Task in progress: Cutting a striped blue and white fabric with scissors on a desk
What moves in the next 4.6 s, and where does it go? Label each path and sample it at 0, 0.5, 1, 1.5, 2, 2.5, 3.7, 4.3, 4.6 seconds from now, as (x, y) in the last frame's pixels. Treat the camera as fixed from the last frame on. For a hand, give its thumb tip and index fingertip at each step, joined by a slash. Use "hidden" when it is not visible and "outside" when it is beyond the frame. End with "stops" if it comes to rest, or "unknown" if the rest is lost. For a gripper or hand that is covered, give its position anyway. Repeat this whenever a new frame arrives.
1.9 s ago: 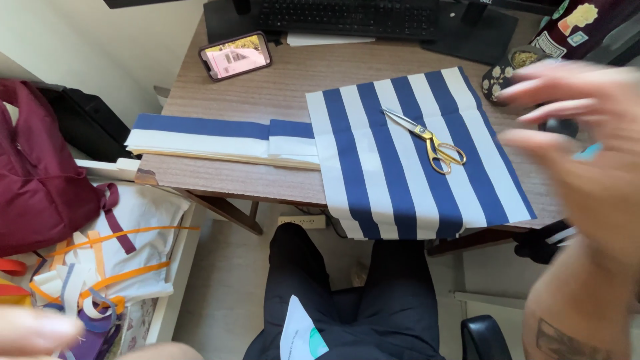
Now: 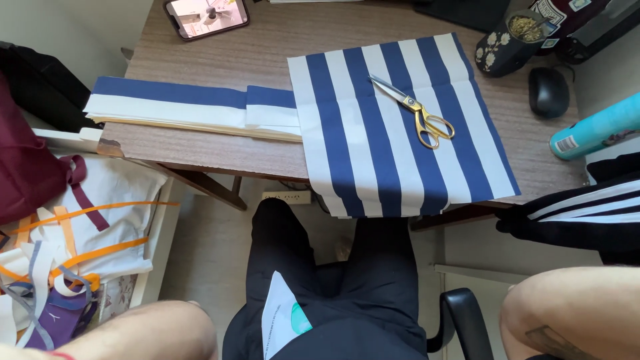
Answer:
gold-handled scissors: (413, 105) (413, 105) (412, 109) (413, 107) (414, 106) (510, 121) (401, 339) (384, 322) (384, 324)
blue and white striped fabric sheet: (395, 130) (395, 130) (395, 130) (395, 130) (393, 141) (388, 163) (406, 178) (399, 173) (395, 174)

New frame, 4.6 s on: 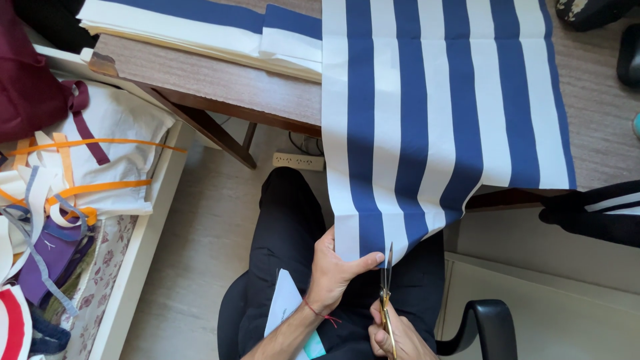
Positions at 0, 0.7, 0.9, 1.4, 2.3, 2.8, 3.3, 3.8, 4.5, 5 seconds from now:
left hand: (383, 256)/(367, 231) (384, 258)/(368, 231) (383, 258)/(367, 234) (381, 257)/(366, 233) (370, 246)/(337, 201) (371, 250)/(368, 223) (371, 254)/(361, 212) (373, 255)/(363, 213) (373, 256)/(362, 213) (377, 264)/(367, 218)
right hand: (376, 328)/(375, 325) (374, 332)/(377, 330) (373, 332)/(376, 330) (371, 337)/(376, 335) (371, 336)/(371, 338) (376, 333)/(371, 335) (371, 335)/(369, 335) (378, 339)/(372, 335) (368, 332)/(371, 336) (382, 334)/(372, 331)

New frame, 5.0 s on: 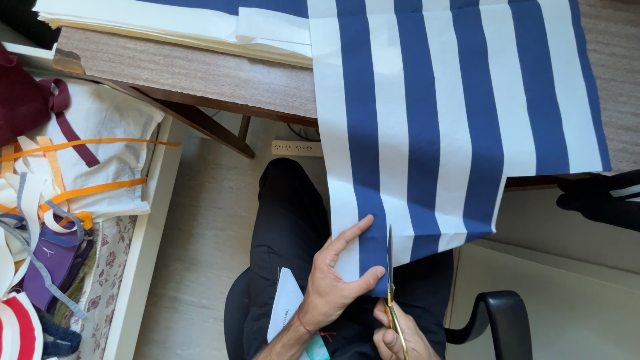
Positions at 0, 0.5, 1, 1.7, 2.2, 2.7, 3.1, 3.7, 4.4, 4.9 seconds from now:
gold-handled scissors: (390, 291) (389, 290) (387, 288) (391, 286) (390, 285) (391, 284) (393, 280) (393, 275) stops
blue and white striped fabric sheet: (447, 100) (449, 102) (449, 105) (453, 112) (453, 111) (451, 110) (451, 111) (450, 109) stops
left hand: (381, 268)/(369, 217) (382, 269)/(368, 217) (382, 269)/(369, 217) (384, 281)/(373, 229) (384, 282)/(373, 231) (384, 286)/(374, 234) (380, 290)/(370, 241) (382, 237)/(374, 184) (379, 241)/(372, 184) (379, 242)/(372, 185)
right hand: (389, 335)/(380, 328) (381, 326)/(376, 325) (376, 323)/(371, 322) (383, 317)/(362, 286) (379, 316)/(359, 285) (385, 316)/(362, 283) (390, 316)/(363, 283) (393, 319)/(385, 316) (382, 315)/(382, 315) (380, 317)/(379, 316)

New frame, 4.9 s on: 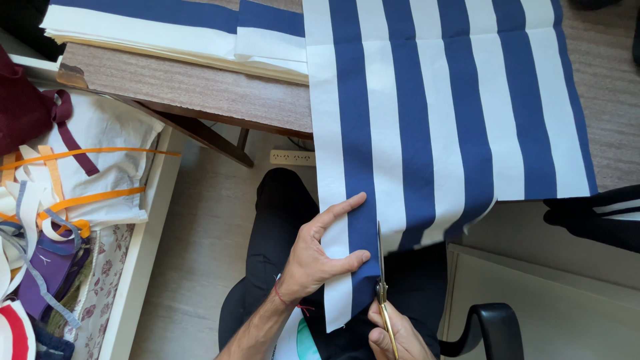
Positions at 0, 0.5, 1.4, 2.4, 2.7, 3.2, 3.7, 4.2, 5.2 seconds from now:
gold-handled scissors: (382, 289) (385, 282) (388, 278) (385, 276) (386, 277) (382, 275) stops
left hand: (370, 254)/(364, 198) (373, 260)/(368, 204) (375, 268)/(375, 212) (374, 269)/(372, 212) (375, 258)/(371, 206) (376, 230)/(368, 182) (374, 243)/(369, 191) stops
right hand: (372, 329)/(373, 328) (375, 319)/(361, 309) (382, 316)/(354, 288) (371, 313)/(354, 269) (371, 311)/(356, 288) (375, 312)/(374, 316) (380, 312)/(382, 311) (380, 314)/(382, 313) (372, 314)/(377, 315)

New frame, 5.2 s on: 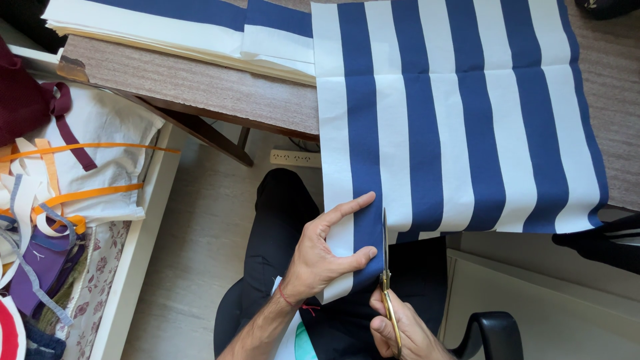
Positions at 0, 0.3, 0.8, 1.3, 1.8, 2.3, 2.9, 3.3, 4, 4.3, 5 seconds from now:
blue and white striped fabric sheet: (451, 128) (452, 126) (458, 132) (457, 131) (456, 128) (456, 127) (459, 133) (458, 133) (459, 133) (459, 134) (466, 134)
left hand: (375, 249)/(372, 197) (375, 249)/(371, 197) (382, 264)/(381, 211) (379, 265)/(378, 212) (379, 267)/(377, 214) (378, 268)/(376, 215) (382, 279)/(384, 225) (380, 280)/(380, 227) (377, 282)/(375, 227) (381, 233)/(378, 189) (384, 236)/(380, 191)
right hand: (372, 321)/(376, 322) (372, 319)/(377, 321) (385, 315)/(370, 311) (378, 317)/(364, 309) (376, 314)/(357, 298) (375, 313)/(357, 295) (389, 311)/(359, 292) (386, 311)/(359, 284) (386, 312)/(355, 281) (388, 314)/(358, 276) (386, 314)/(355, 284)

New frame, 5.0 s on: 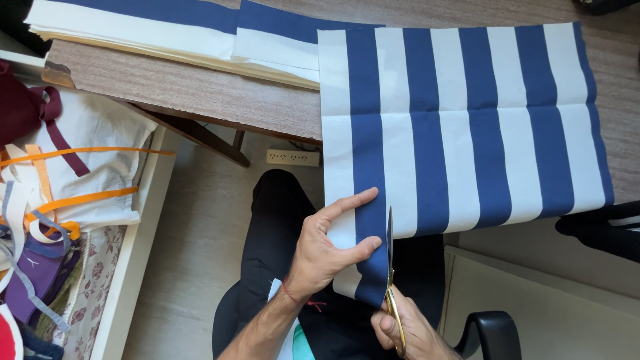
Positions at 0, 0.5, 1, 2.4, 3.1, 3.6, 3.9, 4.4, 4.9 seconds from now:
blue and white striped fabric sheet: (461, 135) (461, 134) (461, 132) (469, 143) (468, 143) (476, 151) stops
left hand: (380, 240)/(375, 194) (378, 240)/(375, 194) (377, 239)/(375, 192) (381, 254)/(379, 206) (380, 255)/(378, 207) (385, 266)/(385, 218) (384, 266)/(385, 219) (385, 267)/(385, 219) (383, 271)/(385, 224)
right hand: (383, 318)/(352, 286) (379, 317)/(355, 279) (375, 315)/(356, 280) (381, 315)/(355, 285) (374, 312)/(353, 282) (388, 311)/(360, 293) (384, 312)/(360, 291) (378, 311)/(364, 300) (384, 308)/(356, 284)

